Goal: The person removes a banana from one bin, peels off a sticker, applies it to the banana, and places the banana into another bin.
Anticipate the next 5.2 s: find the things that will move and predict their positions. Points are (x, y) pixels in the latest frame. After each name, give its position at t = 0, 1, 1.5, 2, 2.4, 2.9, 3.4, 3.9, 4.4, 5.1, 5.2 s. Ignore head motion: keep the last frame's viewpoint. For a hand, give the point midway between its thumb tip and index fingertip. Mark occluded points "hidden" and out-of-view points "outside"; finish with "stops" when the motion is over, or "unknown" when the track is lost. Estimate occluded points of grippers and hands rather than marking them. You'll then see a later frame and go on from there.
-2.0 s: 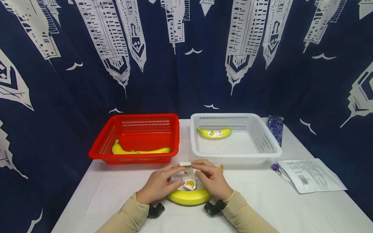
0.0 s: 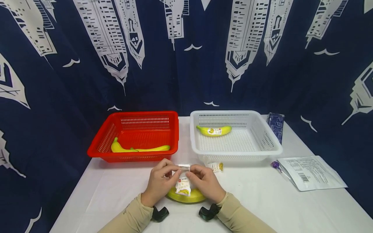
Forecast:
white strip of banana stickers: (184, 179) (193, 173) (193, 170) (182, 168) stops
white banana sticker: (184, 170) (182, 166) (182, 168) (185, 177) (187, 177) (188, 178) (187, 180) (188, 192) (188, 195) (188, 194) (189, 192)
left hand: (186, 172) (179, 169) (181, 172) (186, 177) (189, 178) (189, 179) (188, 179) (190, 185) (190, 190) stops
right hand: (190, 174) (201, 167) (201, 167) (200, 164) (190, 178) (195, 174) (194, 178) (195, 187) (195, 194) stops

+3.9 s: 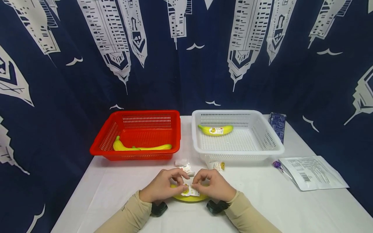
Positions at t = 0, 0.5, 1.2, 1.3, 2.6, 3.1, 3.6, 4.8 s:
yellow banana: (191, 196) (191, 196) (190, 194) (190, 193) (191, 189) stops

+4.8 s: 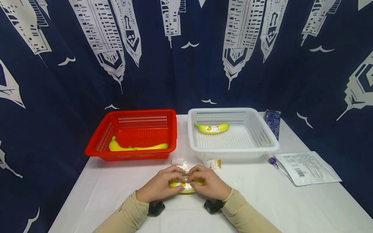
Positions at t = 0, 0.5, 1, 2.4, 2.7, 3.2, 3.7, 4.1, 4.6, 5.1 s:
yellow banana: (186, 187) (186, 187) (186, 187) (187, 186) (187, 185) (187, 186) (188, 188) (196, 192) (211, 192) (217, 190)
white banana sticker: (186, 186) (186, 186) (186, 185) (187, 185) (187, 184) (187, 184) (188, 186) (197, 191) (213, 190) (218, 189)
left hand: (188, 186) (189, 185) (189, 185) (189, 186) (190, 187) (187, 184) (187, 184) (186, 166) (196, 153) (200, 150)
right hand: (193, 184) (192, 184) (191, 185) (193, 187) (192, 186) (196, 185) (199, 186) (208, 191) (223, 191) (228, 192)

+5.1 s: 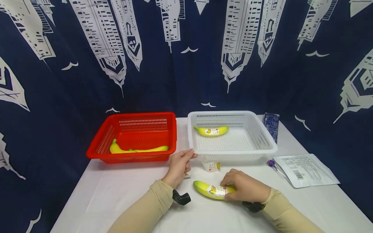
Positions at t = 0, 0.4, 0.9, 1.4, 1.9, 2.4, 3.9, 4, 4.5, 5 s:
yellow banana: (216, 192) (214, 187) (217, 135) (211, 136) (210, 141) stops
white banana sticker: (217, 190) (216, 186) (220, 136) (211, 134) (210, 140) (210, 137) hidden hidden (212, 138) (212, 138)
left hand: (199, 152) (199, 152) (200, 154) (199, 154) (199, 154) (199, 154) (191, 153) (187, 149) (132, 114) (118, 137)
right hand: (226, 193) (226, 189) (228, 142) (221, 138) (222, 142) (220, 139) (200, 130) (197, 131) (177, 149) (176, 152)

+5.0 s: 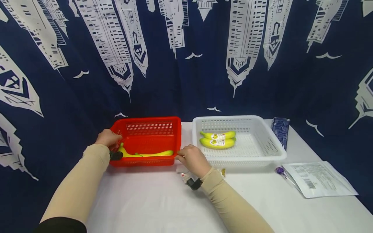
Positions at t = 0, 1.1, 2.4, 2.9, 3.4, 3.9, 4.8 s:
yellow banana: (126, 154) (135, 152) (159, 149) (170, 178) (174, 178) (174, 174) (186, 193)
left hand: (124, 141) (130, 147) (160, 140) (169, 162) (172, 164) (173, 167) (174, 181)
right hand: (180, 157) (179, 157) (179, 157) (179, 157) (188, 166) (196, 187) (209, 185)

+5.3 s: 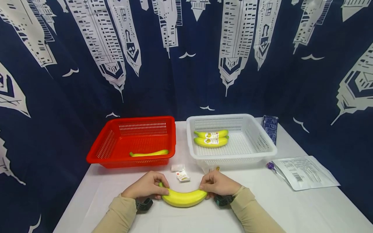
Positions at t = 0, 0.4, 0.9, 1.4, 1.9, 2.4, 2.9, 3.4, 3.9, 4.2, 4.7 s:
white strip of banana stickers: (181, 173) (181, 173) (181, 173) (181, 173) (181, 173) (180, 175) (180, 174) (179, 174) (183, 162) (179, 163) (172, 169)
left hand: (172, 191) (173, 190) (172, 189) (174, 188) (177, 179) (183, 184) (187, 199) (187, 195) (185, 179) (180, 172) (178, 172)
right hand: (204, 190) (204, 189) (203, 189) (196, 174) (186, 173) (189, 174) (192, 179) (193, 178) (191, 173) (188, 176) (184, 182)

